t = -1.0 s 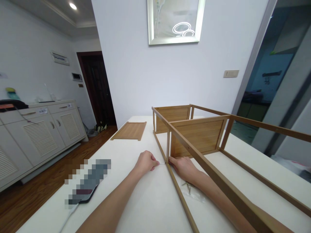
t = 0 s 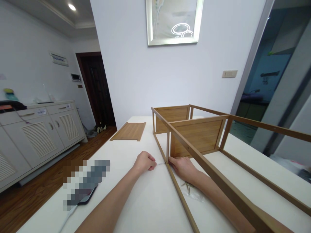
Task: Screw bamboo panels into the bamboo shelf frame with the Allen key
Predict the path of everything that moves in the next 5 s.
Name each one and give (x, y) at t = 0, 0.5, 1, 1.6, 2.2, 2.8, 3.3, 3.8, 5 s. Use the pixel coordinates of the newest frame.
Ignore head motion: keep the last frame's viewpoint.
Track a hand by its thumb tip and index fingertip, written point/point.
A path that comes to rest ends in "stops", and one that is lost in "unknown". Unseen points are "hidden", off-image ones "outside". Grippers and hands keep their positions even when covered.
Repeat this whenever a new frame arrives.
left hand: (155, 164)/(155, 162) (151, 164)/(155, 165) (153, 165)/(157, 168) (157, 168)/(158, 164) (154, 169)/(157, 165) (157, 170)/(158, 170) (155, 170)/(156, 170) (155, 161)/(158, 160) (155, 165)/(158, 167)

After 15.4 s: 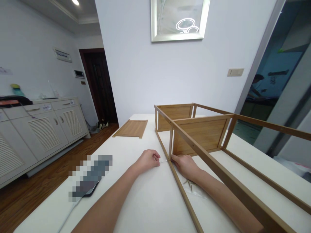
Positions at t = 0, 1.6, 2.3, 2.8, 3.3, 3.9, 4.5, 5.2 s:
left hand: (159, 164)/(160, 159) (157, 161)/(159, 163) (154, 157)/(156, 159) stops
right hand: (175, 160)/(172, 163) (174, 159)/(171, 161) (173, 158)/(168, 154) (172, 159)/(169, 155) (172, 157)/(170, 161) stops

